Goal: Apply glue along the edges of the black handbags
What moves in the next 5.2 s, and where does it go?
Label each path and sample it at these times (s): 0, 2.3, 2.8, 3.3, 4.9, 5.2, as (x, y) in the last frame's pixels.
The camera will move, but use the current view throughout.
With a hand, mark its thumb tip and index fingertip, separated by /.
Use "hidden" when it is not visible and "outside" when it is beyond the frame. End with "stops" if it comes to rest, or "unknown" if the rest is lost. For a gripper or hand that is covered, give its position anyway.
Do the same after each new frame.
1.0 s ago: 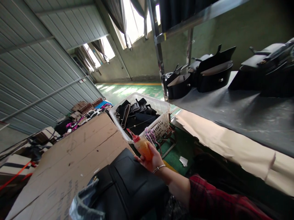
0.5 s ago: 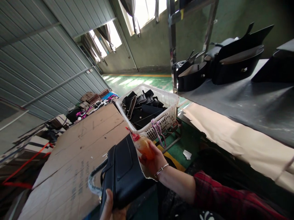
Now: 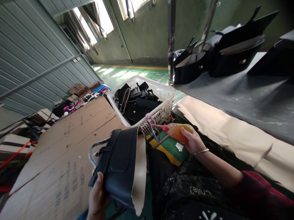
black handbag with wrapped handle: (120, 168) (122, 162) (122, 162) (121, 161) stops
glue squeeze bottle with red nozzle: (178, 132) (168, 134) (167, 134) (168, 145) (169, 142) (168, 141)
right hand: (180, 128)/(181, 127) (168, 131)/(171, 129) (168, 131)/(169, 130) (168, 139)/(168, 138) (170, 138)/(170, 137) (168, 137)/(169, 136)

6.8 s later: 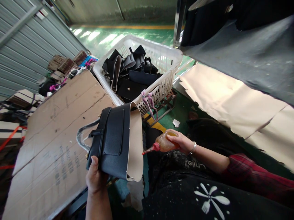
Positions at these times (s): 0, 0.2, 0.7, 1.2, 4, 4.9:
glue squeeze bottle with red nozzle: (166, 142) (167, 136) (168, 144) (167, 147) (163, 128) (163, 129)
right hand: (166, 137)/(164, 135) (168, 132)/(167, 130) (169, 139)/(167, 136) (167, 142)/(166, 139) (162, 123)/(163, 123) (162, 126)/(164, 124)

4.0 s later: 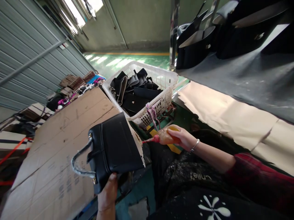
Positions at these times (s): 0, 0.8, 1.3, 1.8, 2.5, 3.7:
black handbag with wrapped handle: hidden (119, 147) (119, 146) (120, 146) (121, 145) (123, 153)
glue squeeze bottle with red nozzle: (168, 136) (168, 138) (168, 142) (168, 140) (170, 147) (161, 155)
right hand: (167, 130)/(167, 131) (167, 134)/(168, 132) (167, 139)/(167, 138) (167, 136)/(167, 135) (168, 142)/(168, 141) (162, 146)/(154, 147)

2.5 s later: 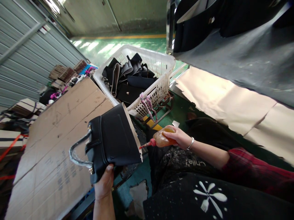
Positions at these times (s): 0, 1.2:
black handbag with wrapped handle: (113, 139) (114, 147)
glue squeeze bottle with red nozzle: (164, 137) (153, 147)
left hand: (111, 161)/(103, 152) (115, 174)/(121, 161)
right hand: (162, 133)/(162, 132) (154, 138)/(147, 140)

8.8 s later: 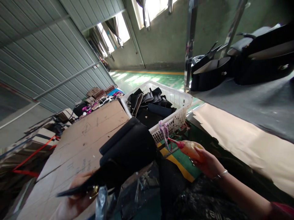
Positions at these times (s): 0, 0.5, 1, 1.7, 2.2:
black handbag with wrapped handle: hidden (129, 153) (124, 166) stops
glue squeeze bottle with red nozzle: (192, 150) (208, 160) (203, 166) (199, 165) (207, 160)
right hand: (194, 148)/(191, 145) (208, 153)/(201, 150) (208, 162)/(202, 155) (213, 162)/(201, 156) (212, 165)/(202, 153)

